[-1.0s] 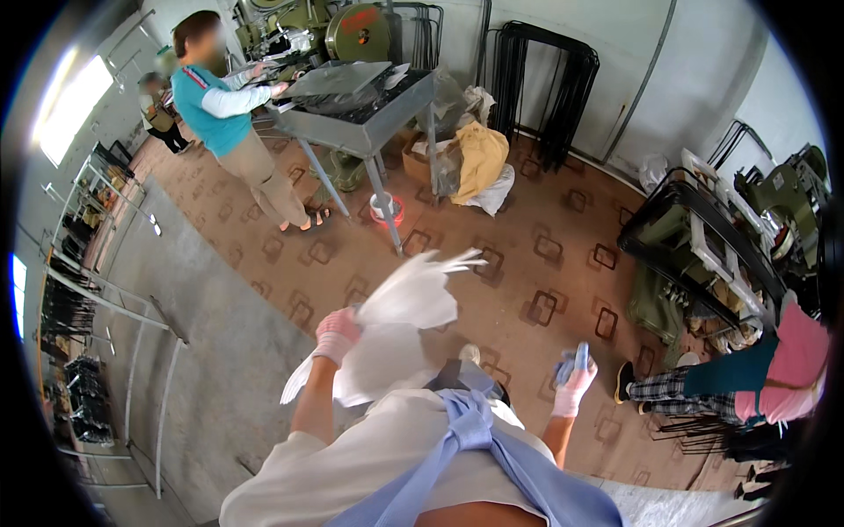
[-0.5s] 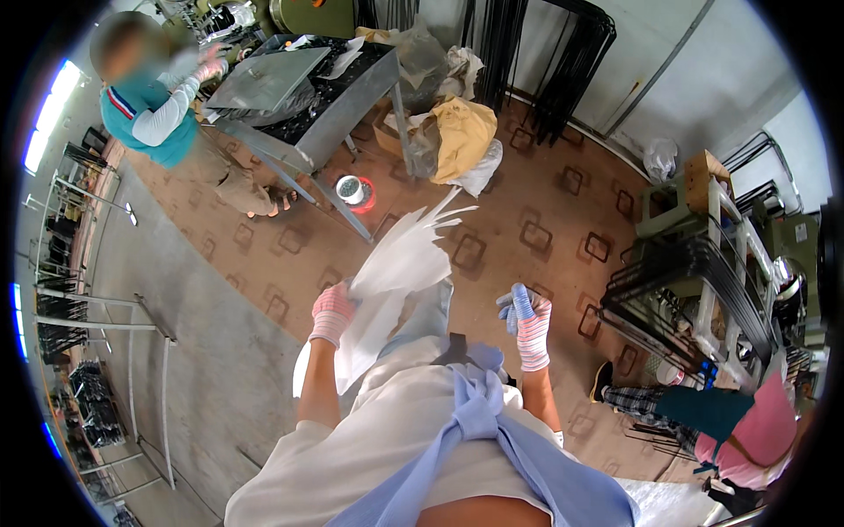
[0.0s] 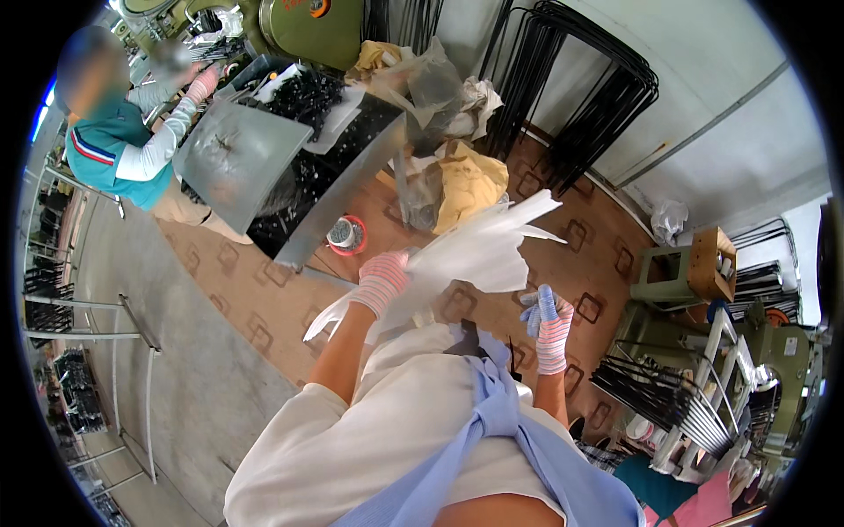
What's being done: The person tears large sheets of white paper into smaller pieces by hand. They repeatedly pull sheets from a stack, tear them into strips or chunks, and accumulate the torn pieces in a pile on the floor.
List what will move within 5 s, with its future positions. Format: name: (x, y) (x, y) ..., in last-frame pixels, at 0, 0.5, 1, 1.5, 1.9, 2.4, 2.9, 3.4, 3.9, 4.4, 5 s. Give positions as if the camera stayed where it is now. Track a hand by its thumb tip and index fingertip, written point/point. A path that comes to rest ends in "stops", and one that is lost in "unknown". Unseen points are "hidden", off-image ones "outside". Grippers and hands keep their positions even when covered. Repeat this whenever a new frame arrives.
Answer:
bundle of white sheets: (455, 261) (452, 160) (414, 98) (407, 89) (412, 76) (416, 46) (345, 247) (368, 507) (473, 492) outside outside
small roll of plastic film: hidden hidden (407, 49) (407, 49) (404, 48) (374, 95) (321, 205) (267, 411) outside outside outside
left hand: (406, 276)/(400, 264) (403, 193)/(390, 187) (391, 105)/(380, 104) (384, 93)/(374, 91) (389, 88)/(376, 84) (404, 93)/(396, 90) (357, 321)/(338, 311) (398, 526)/outside (471, 491)/(474, 488) outside outside
right hand: (545, 288)/(527, 304) (531, 137)/(521, 151) (432, 60)/(432, 55) (385, 56)/(381, 50) (393, 58)/(391, 57) (430, 104)/(427, 110) (387, 184)/(384, 194) (244, 377)/(259, 384) (271, 525)/(283, 526) outside outside

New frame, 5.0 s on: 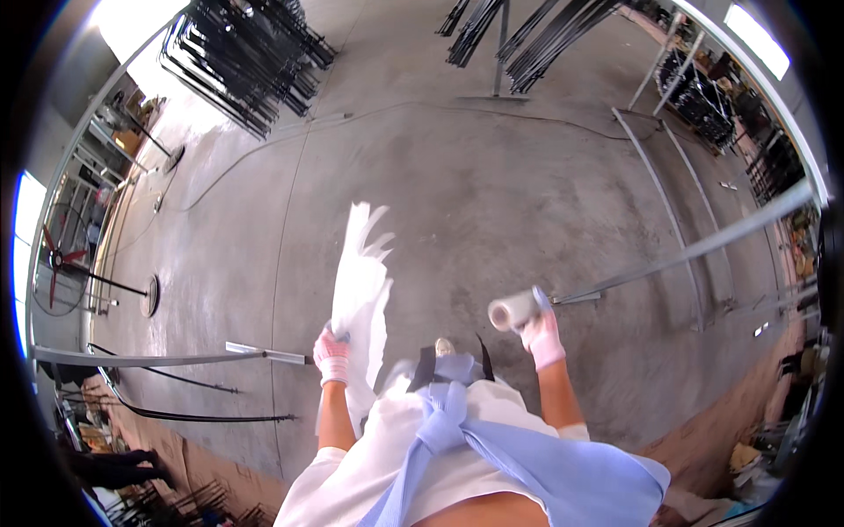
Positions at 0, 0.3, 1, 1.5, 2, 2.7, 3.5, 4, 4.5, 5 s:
bundle of white sheets: (359, 310) (317, 257) (370, 72) (385, 27) (386, 15) (383, 15) (455, 31) (454, 48) (479, 51) (483, 18)
small roll of plastic film: (514, 310) (438, 189) (417, 59) (409, 8) (408, 6) outside (452, 11) (454, 26) (461, 28) (458, 0)
left hand: (344, 335)/(332, 324) (305, 275)/(299, 270) (361, 79)/(361, 78) (375, 35)/(376, 37) (377, 20)/(380, 24) (374, 24)/(377, 26) (439, 30)/(443, 33) (454, 45)/(455, 48) (450, 42)/(442, 50) (459, 17)/(472, 14)
right hand: (540, 294)/(526, 293) (472, 183)/(466, 187) (447, 69)/(438, 71) (428, 16)/(422, 16) (424, 10)/(422, 11) outside/(407, 0) (447, 17)/(447, 20) (460, 32)/(461, 34) (468, 32)/(470, 36) (466, 5)/(466, 8)

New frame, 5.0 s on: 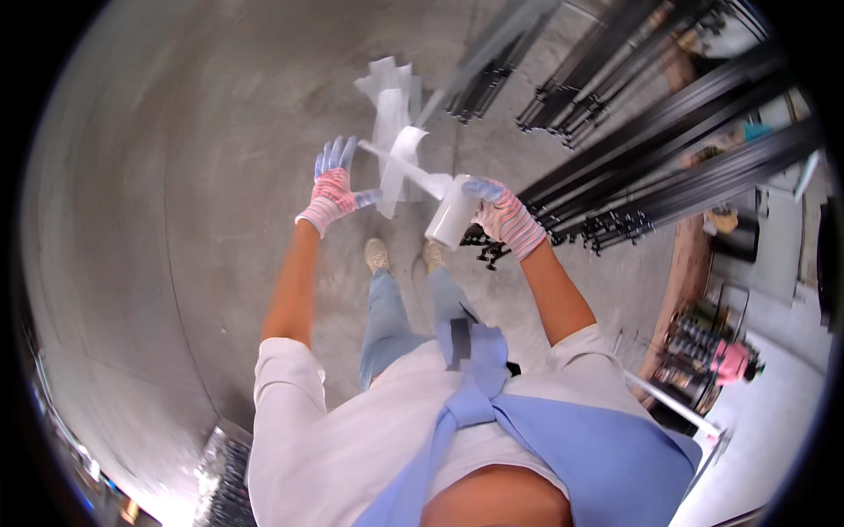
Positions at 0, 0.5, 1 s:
small roll of plastic film: (454, 211) (535, 296) hidden
single white sheet: (406, 169) (496, 254) (543, 163)
left hand: (377, 194)/(359, 144) (461, 244)/(485, 181) (502, 100)/(483, 97)
right hand: (476, 184)/(462, 182) (571, 269)/(551, 247) unknown

